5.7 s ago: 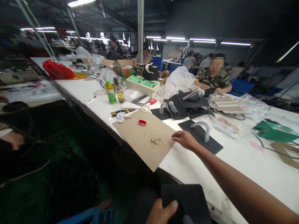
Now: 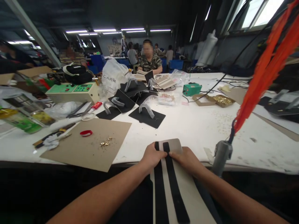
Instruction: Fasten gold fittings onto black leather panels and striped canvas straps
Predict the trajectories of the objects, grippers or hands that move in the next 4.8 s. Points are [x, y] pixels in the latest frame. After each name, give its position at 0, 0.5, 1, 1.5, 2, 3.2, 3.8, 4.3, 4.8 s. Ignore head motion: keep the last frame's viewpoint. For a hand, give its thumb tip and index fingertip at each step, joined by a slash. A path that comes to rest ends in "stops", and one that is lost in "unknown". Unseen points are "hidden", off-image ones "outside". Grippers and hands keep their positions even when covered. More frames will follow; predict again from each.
black leather panel with handle and striped beige back: [174, 184] [173, 175] [172, 169] [171, 162] [173, 162] [176, 172] [178, 176] [174, 183] [174, 180]

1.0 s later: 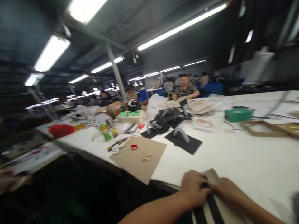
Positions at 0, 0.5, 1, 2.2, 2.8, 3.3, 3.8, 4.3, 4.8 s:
black leather panel with handle and striped beige back: [213, 202] [210, 193] [214, 195] [218, 208] [221, 214] [216, 221] [216, 217] [218, 211] [218, 209]
left hand: [207, 196]/[207, 186] [204, 179]/[203, 173] [203, 178]/[201, 172] [207, 186]/[204, 176] [208, 186]/[205, 176] [213, 193]/[206, 181] [212, 191]/[206, 182] [208, 186]/[204, 176] [208, 185]/[204, 176]
right hand: [204, 184]/[205, 188] outside outside unknown

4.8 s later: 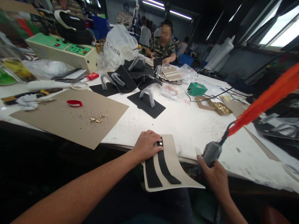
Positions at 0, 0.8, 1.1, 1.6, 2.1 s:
black leather panel with handle and striped beige back: [166, 166] [167, 175] [166, 176] [165, 177] [165, 174]
gray electric screwdriver with orange tether: [210, 155] [187, 122] [185, 123] [180, 124] [178, 121]
right hand: [199, 158]/[203, 164] [168, 127]/[171, 131] [166, 128]/[169, 132] [162, 131]/[167, 133] [161, 131]/[165, 133]

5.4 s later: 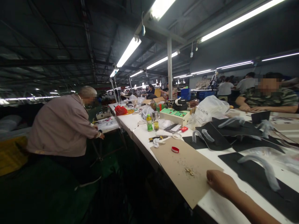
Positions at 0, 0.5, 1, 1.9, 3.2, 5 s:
gold ring fitting: hidden [264, 210] outside outside hidden hidden
right hand: [214, 181]/[212, 184] [270, 216]/[260, 207] outside outside unknown

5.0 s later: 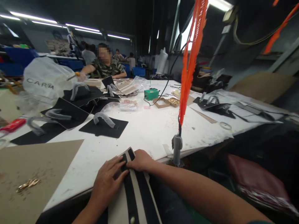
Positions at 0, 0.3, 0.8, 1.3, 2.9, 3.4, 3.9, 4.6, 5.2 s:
black leather panel with handle and striped beige back: [132, 194] [134, 178] [133, 171] [133, 170] [129, 209] [127, 169] [129, 195] [131, 208] [128, 213]
gray electric screwdriver with orange tether: [177, 149] [177, 149] [177, 149] [177, 149] [177, 149] hidden hidden [177, 148] [137, 138]
left hand: [124, 170]/[123, 162] [126, 169]/[124, 162] [127, 169]/[125, 162] [127, 168]/[125, 161] [128, 176]/[124, 168] [133, 184]/[130, 168] [132, 183]/[127, 171] [128, 175]/[125, 167] [129, 175]/[125, 166]
right hand: [128, 163]/[130, 163] [146, 159]/[146, 153] [186, 129]/[185, 128] [186, 134]/[186, 135] [122, 172]/[126, 172] unknown

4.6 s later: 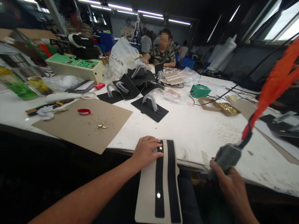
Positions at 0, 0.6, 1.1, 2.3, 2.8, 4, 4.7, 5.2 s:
black leather panel with handle and striped beige back: [160, 182] [158, 184] [158, 185] [160, 171] [158, 183] [161, 169] [162, 166] [166, 163]
gray electric screwdriver with orange tether: [225, 161] [187, 127] [183, 128] [169, 129] [176, 126] [175, 122] [229, 161] [229, 161]
left hand: [162, 155]/[161, 146] [163, 155]/[162, 146] [163, 156]/[162, 146] [158, 147]/[157, 146] [162, 154]/[162, 144] [160, 148]/[161, 141] [162, 149]/[162, 142] [164, 146]/[163, 145]
right hand: [209, 159]/[212, 166] [168, 129]/[171, 133] [164, 129]/[166, 134] [157, 136]/[160, 134] [160, 132]/[162, 137] [160, 126]/[162, 126] [207, 177]/[208, 166] [179, 168]/[175, 165]

